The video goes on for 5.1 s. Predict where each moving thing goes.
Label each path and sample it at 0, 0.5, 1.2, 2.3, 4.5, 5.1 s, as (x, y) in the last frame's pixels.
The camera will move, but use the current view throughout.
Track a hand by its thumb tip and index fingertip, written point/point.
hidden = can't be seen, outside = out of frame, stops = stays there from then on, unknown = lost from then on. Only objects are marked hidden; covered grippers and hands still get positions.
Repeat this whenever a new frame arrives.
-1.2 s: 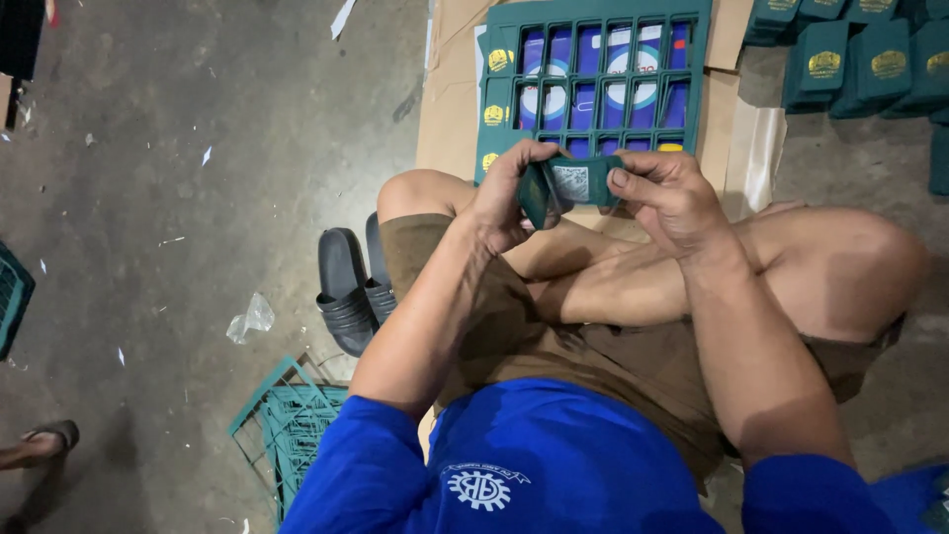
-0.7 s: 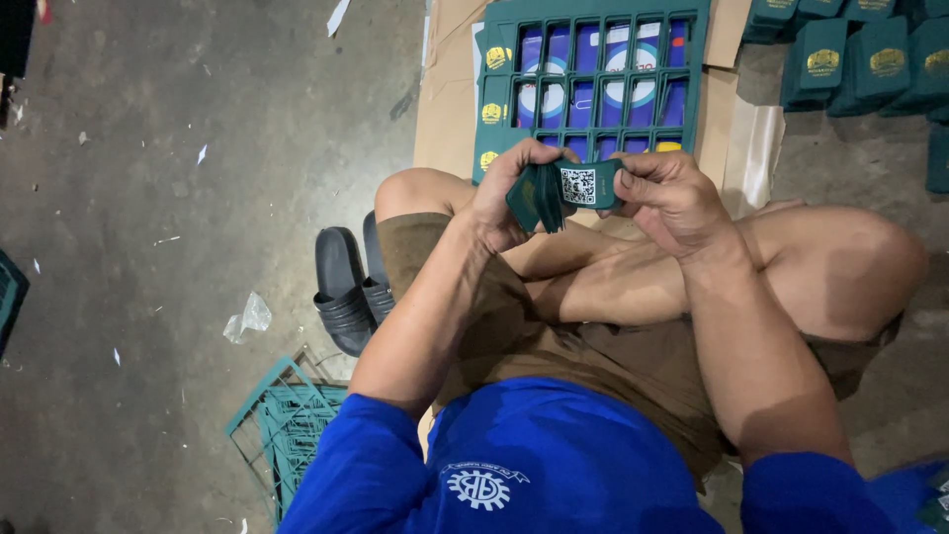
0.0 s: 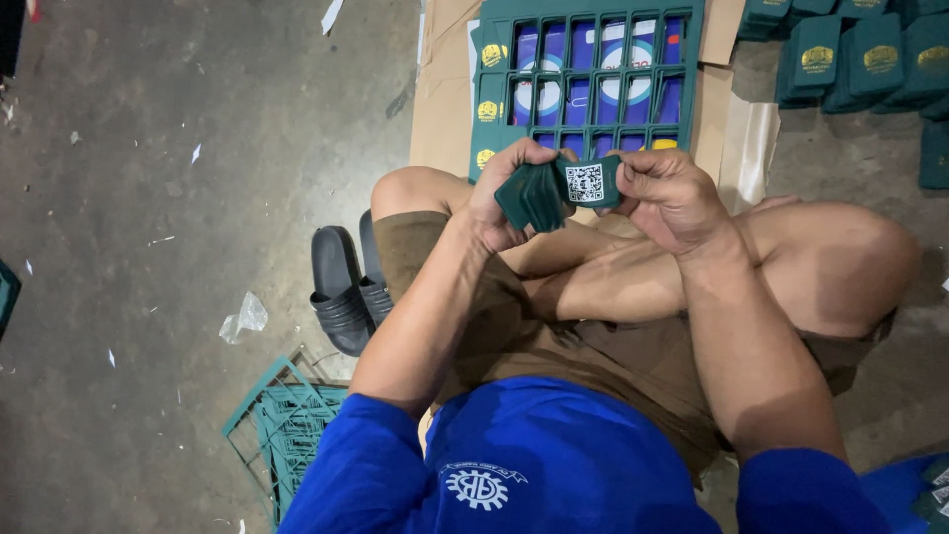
stack of green QR-code tags: (560, 190) (557, 191) (571, 188) (613, 214) outside hidden
left hand: (547, 150)/(569, 161) (546, 149)/(567, 159) (551, 136)/(552, 146) (618, 238)/(640, 176) (494, 177)/(487, 141) (498, 157)/(495, 150)
right hand: (630, 171)/(608, 165) (627, 172)/(604, 168) (609, 172)/(584, 162) (601, 213)/(603, 198) (919, 171)/outside (543, 198)/(542, 174)

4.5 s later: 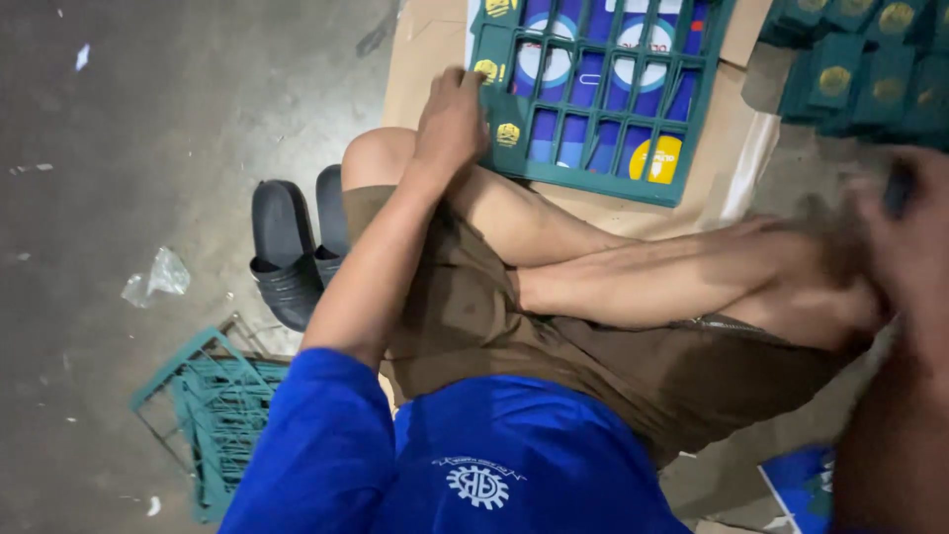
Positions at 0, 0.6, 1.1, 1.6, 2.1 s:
left hand: (484, 118)/(485, 73) (481, 94)/(475, 85) (484, 98)/(476, 87) (487, 99)/(471, 45) (514, 137)/(497, 57)
right hand: (857, 187)/(887, 169) (533, 153)/(535, 124) (541, 149)/(539, 137) (526, 121)/(543, 100) (533, 115)/(529, 104)

